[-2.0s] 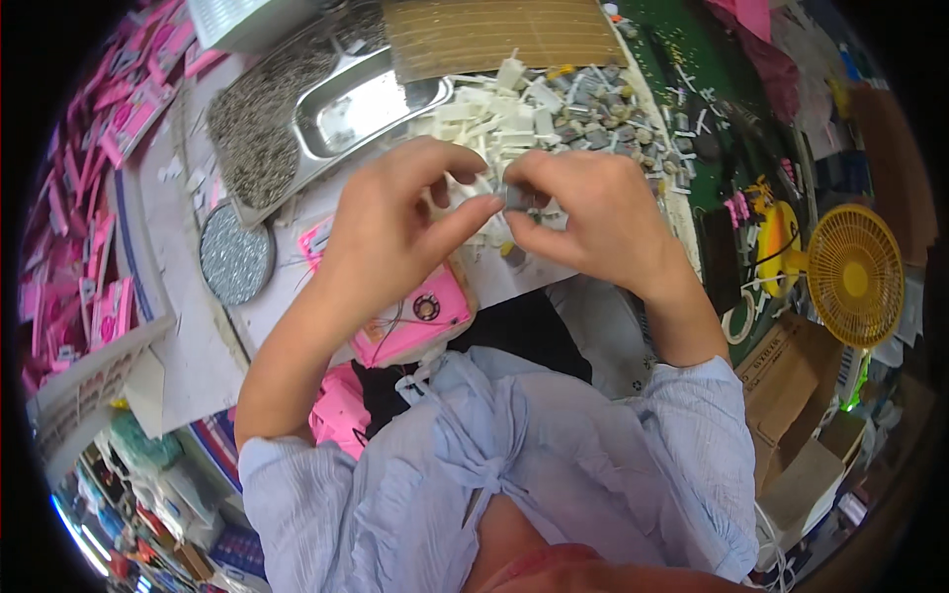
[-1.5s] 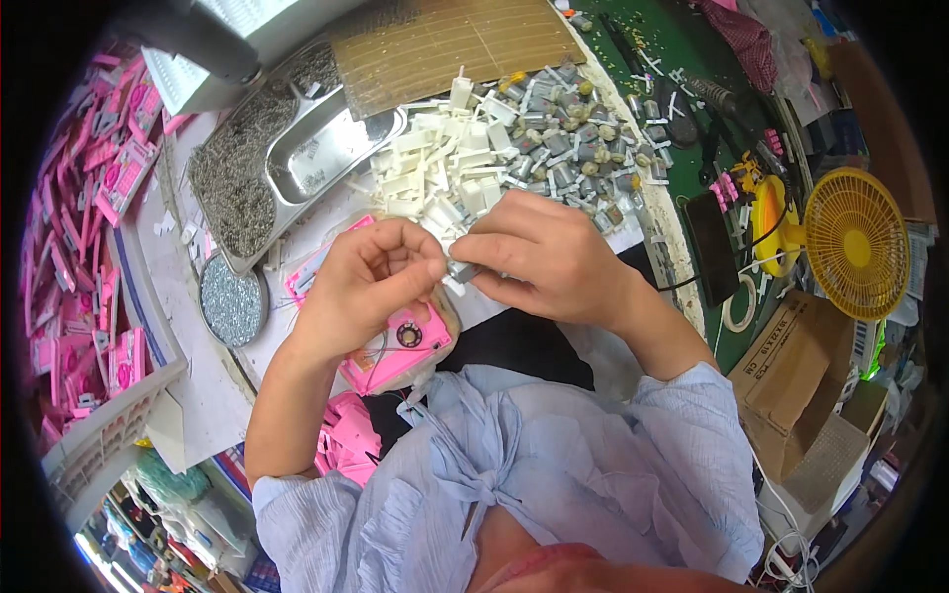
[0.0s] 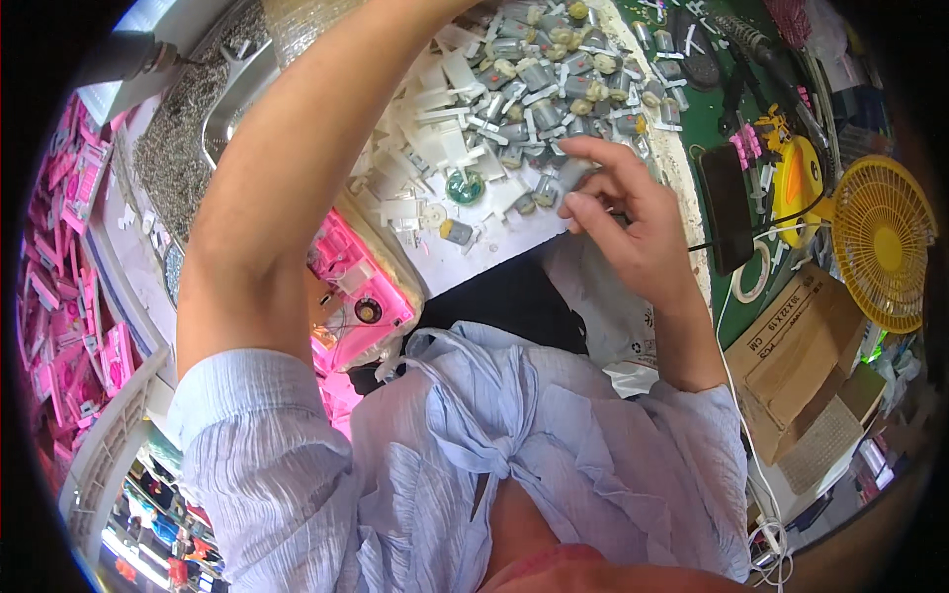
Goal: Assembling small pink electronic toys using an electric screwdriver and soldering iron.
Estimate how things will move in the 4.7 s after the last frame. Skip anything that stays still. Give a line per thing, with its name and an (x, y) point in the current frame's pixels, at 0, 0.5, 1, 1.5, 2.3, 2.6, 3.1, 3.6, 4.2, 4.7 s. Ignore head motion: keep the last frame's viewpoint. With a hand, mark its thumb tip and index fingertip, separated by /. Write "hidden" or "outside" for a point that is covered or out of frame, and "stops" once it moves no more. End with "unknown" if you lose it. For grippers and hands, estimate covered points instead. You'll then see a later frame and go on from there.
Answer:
small grey motor with white plastic arm: (572, 173) (477, 177) (391, 279) (509, 145) (526, 186) (519, 190) (512, 185) (351, 276) (345, 286) (346, 291)
left hand: outside (323, 189)/(322, 165) (373, 311)/(364, 301) (357, 286)/(351, 276) (414, 224)/(414, 218) (414, 218)/(410, 214) (372, 222)/(375, 203) (336, 315)/(332, 298) (335, 320)/(333, 307) (346, 319)/(315, 297)
right hand: (566, 202)/(560, 150) (496, 188)/(461, 163) (405, 300)/(375, 246) (503, 176)/(495, 108) (520, 226)/(515, 143) (512, 230)/(507, 147) (503, 226)/(496, 147) (358, 301)/(336, 249) (351, 310)/(331, 260) (352, 310)/(333, 268)

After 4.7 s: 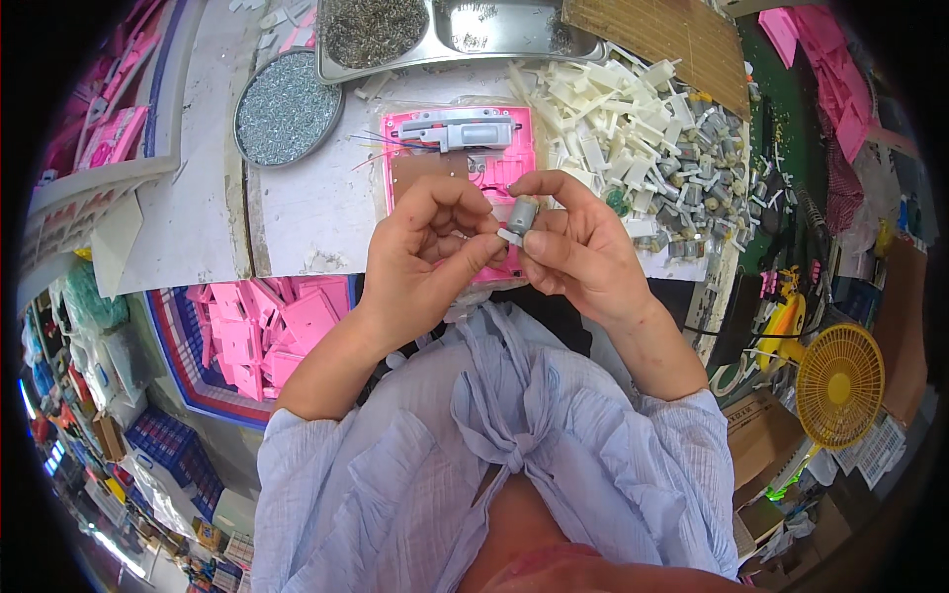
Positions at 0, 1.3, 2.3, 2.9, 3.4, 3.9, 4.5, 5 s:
small grey motor with white plastic arm: (522, 216) (515, 239) (509, 241) (532, 170) (515, 171) hidden hidden hidden
thin blue and yellow wires: (375, 139) (375, 139) (375, 139) (421, 163) (436, 173) (420, 194) (427, 169) (454, 168)
left hand: (487, 242)/(478, 202) (486, 253)/(478, 239) (486, 254)/(480, 234) (406, 188)/(395, 173) (424, 207)/(418, 196) (417, 201)/(415, 184) (407, 194)/(410, 176) (385, 192)/(377, 179)
right hand: (528, 235)/(512, 190) (525, 258)/(519, 241) (528, 255)/(514, 245) (537, 188)/(540, 157) (523, 185)/(523, 160) (462, 175)/(447, 158) (438, 171)/(423, 157) (476, 178)/(470, 167)

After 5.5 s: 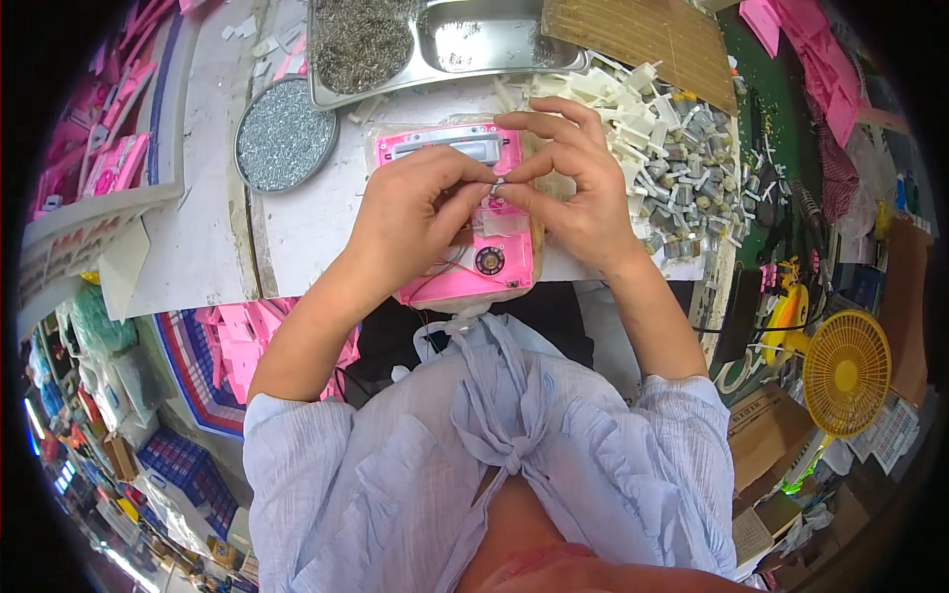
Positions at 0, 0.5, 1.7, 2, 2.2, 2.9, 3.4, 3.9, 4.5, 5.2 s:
black soldering iron: (810, 215) (810, 215) (634, 237) (619, 227) (617, 227) (621, 234) (635, 233) (634, 233) (614, 240) (613, 243)
left hand: (478, 192)/(483, 181) (476, 197)/(469, 191) (491, 194)/(487, 182) (490, 192)/(487, 180) (490, 191)/(485, 180) (489, 189)/(485, 180) (489, 192)/(485, 180) (488, 197)/(487, 183) (490, 205)/(493, 191) (493, 205)/(495, 192)
right hand: (508, 194)/(513, 179) (790, 266)/(785, 263) (605, 249)/(619, 223) (594, 249)/(607, 225) (589, 249)/(603, 225) (597, 258)/(613, 238) (605, 259)/(625, 238) (605, 258)/(621, 236) (589, 268)/(602, 246) (590, 267)/(603, 247)

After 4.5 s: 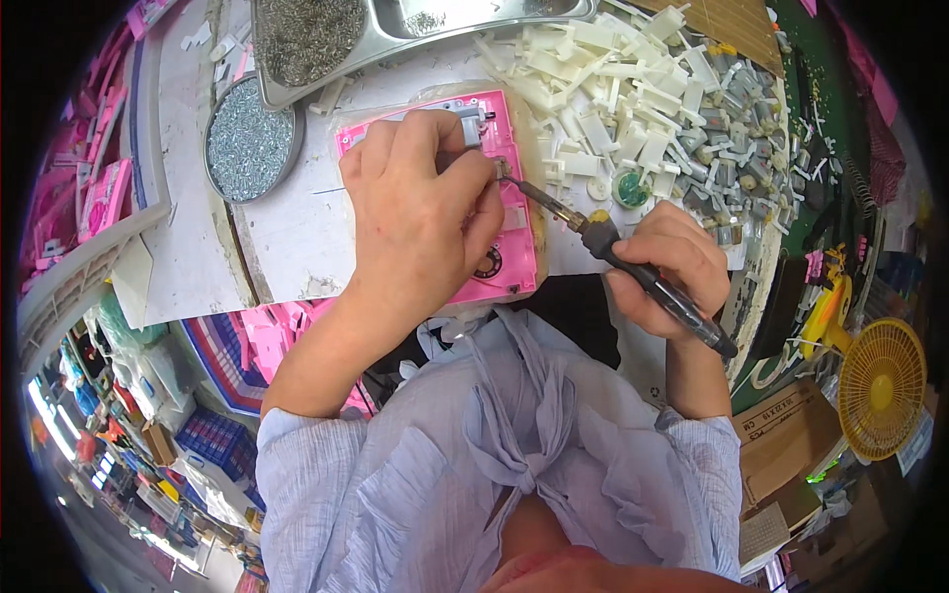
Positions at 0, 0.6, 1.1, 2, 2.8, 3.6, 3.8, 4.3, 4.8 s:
black soldering iron: (626, 264) (627, 267) (656, 259) (666, 260) (629, 194) (492, 171) (559, 178) (570, 255) (558, 246)
left hand: (482, 193)/(483, 177) (486, 192)/(486, 178) (487, 193)/(478, 185) (450, 205)/(436, 157) (396, 171)/(380, 157) (422, 171)/(411, 168) (429, 176)/(412, 173) (415, 170)/(405, 172) (425, 174)/(406, 177)
right hand: (606, 267)/(620, 246) (607, 267)/(621, 248) (637, 264)/(658, 238) (648, 260)/(672, 242) (600, 229)/(617, 175) (473, 196)/(448, 151) (509, 207)/(521, 157) (548, 246)/(556, 223) (532, 235)/(532, 220)

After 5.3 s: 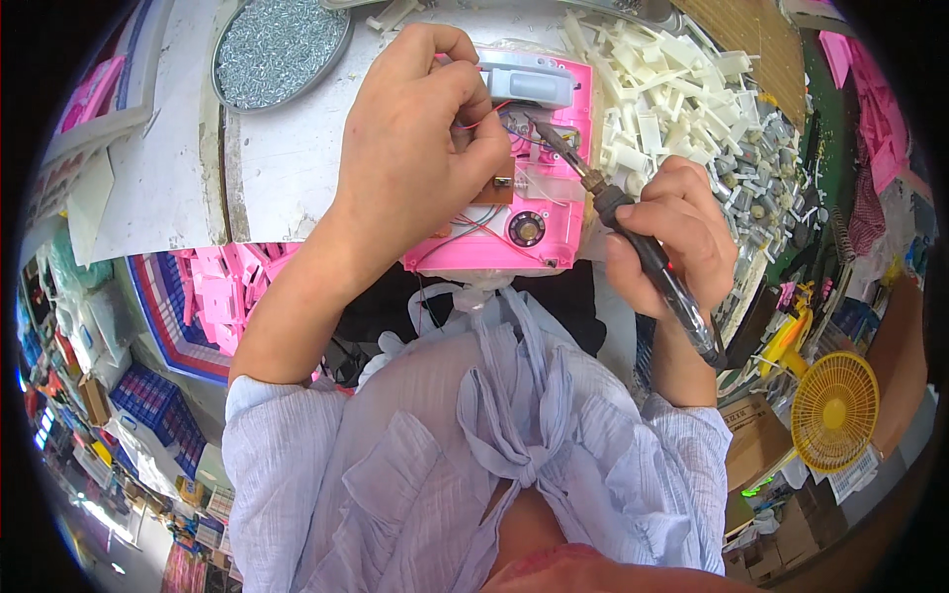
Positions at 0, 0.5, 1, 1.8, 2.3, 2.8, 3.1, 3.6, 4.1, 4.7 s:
black soldering iron: (633, 237) (626, 225) (626, 218) (650, 239) (649, 237) (633, 225) (644, 229) (664, 240) (719, 254) (713, 250)
left hand: (488, 126)/(469, 120) (476, 113)/(466, 110) (478, 111)/(469, 109) (477, 110)/(472, 106) (479, 110)/(471, 108) (488, 118)/(475, 110) (489, 121)/(472, 111) (489, 121)/(478, 104) (541, 180)/(558, 166) (527, 203)/(541, 185)
right hand: (601, 224)/(621, 205) (595, 210)/(608, 188) (595, 204)/(611, 181) (612, 226)/(643, 205) (613, 226)/(642, 204) (595, 209)/(620, 185) (606, 214)/(634, 194) (631, 226)/(659, 207) (694, 243)/(729, 227) (688, 241)/(721, 222)

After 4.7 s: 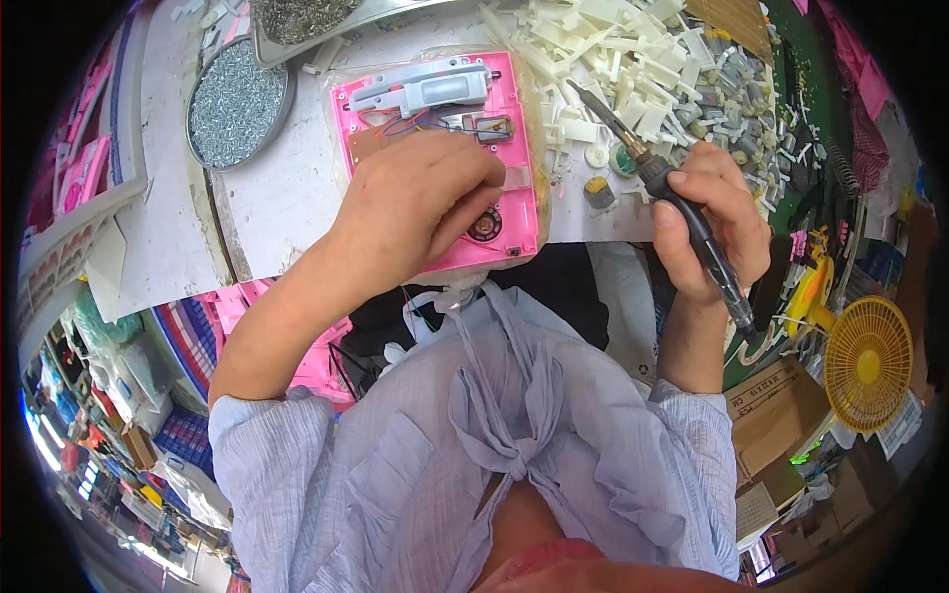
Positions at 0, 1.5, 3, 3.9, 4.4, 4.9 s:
black soldering iron: (676, 205) (612, 271) (627, 273) (752, 287) (876, 304) (838, 204)
left hand: (483, 199)/(487, 179) (469, 209)/(483, 193) (482, 219)/(488, 201) (462, 240)/(483, 217) (456, 230)/(466, 207) (430, 239)/(439, 202)
right hand: (649, 201)/(676, 172) (608, 272)/(618, 242) (614, 271)/(624, 237) (702, 258)/(720, 225) (864, 272)/(865, 273) (809, 216)/(800, 180)

